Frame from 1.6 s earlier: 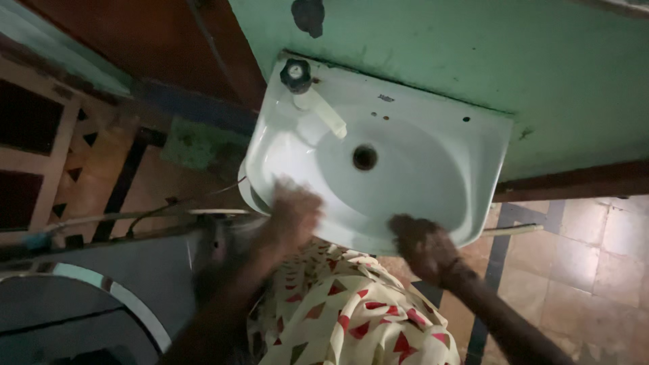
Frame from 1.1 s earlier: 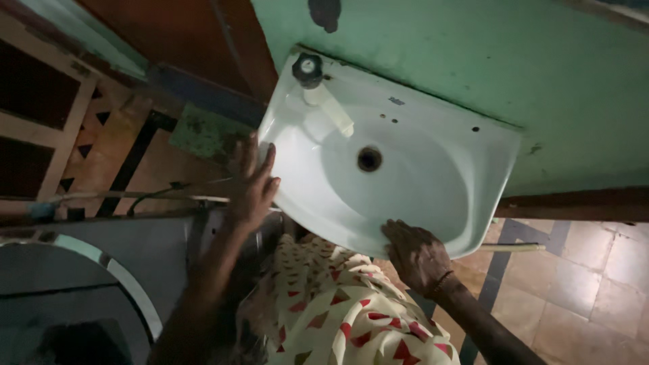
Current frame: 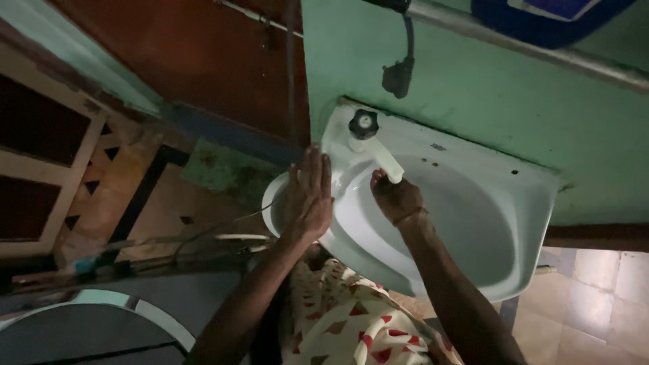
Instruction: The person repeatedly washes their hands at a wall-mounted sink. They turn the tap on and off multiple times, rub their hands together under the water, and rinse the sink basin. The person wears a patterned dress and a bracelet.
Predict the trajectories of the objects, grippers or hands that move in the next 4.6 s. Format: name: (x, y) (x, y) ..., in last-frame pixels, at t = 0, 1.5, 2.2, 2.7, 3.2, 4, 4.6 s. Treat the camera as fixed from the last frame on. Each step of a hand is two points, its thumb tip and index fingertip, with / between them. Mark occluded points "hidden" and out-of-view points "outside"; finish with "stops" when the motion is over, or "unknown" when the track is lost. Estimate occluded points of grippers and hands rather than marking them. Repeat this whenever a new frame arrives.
left hand: (329, 194)/(323, 154) (360, 220)/(343, 189) (415, 302)/(404, 271) (420, 296)/(401, 291) (376, 247)/(368, 224) (344, 223)/(337, 179) (336, 226)/(327, 189)
right hand: (396, 175)/(388, 167) (365, 221)/(358, 233) (457, 242)/(442, 242) (399, 180)/(387, 181) (395, 248)/(382, 243) (486, 270)/(517, 237) (488, 272)/(517, 244)

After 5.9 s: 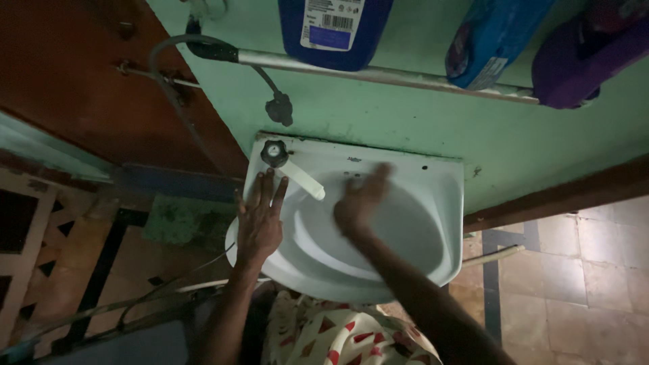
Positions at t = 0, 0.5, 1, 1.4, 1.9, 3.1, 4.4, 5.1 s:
left hand: (279, 220)/(283, 179) (280, 221)/(282, 179) (279, 215)/(283, 177) (282, 220)/(285, 178) (284, 222)/(285, 176) (285, 212)/(286, 174) (284, 212)/(285, 173) (304, 233)/(285, 185)
right hand: (351, 176)/(378, 161) (379, 199)/(370, 184) (301, 205)/(301, 177) (388, 199)/(382, 173) (426, 253)/(427, 228) (399, 275)/(372, 265) (304, 234)/(299, 215) (353, 289)/(346, 261)

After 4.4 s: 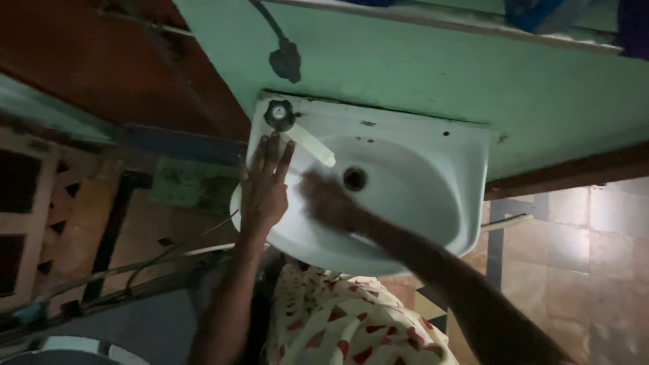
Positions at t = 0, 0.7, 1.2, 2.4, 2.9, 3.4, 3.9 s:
left hand: (288, 186)/(289, 144) (310, 209)/(289, 157) (302, 187)/(292, 148) (324, 165)/(318, 133) (323, 169)/(320, 133) (324, 166)/(324, 137) (303, 213)/(298, 158)
right hand: (309, 210)/(303, 189) (361, 267)/(354, 239) (408, 188)/(440, 154) (416, 191)/(441, 154) (370, 184)/(383, 143) (374, 178)/(362, 142) (443, 223)/(443, 179)

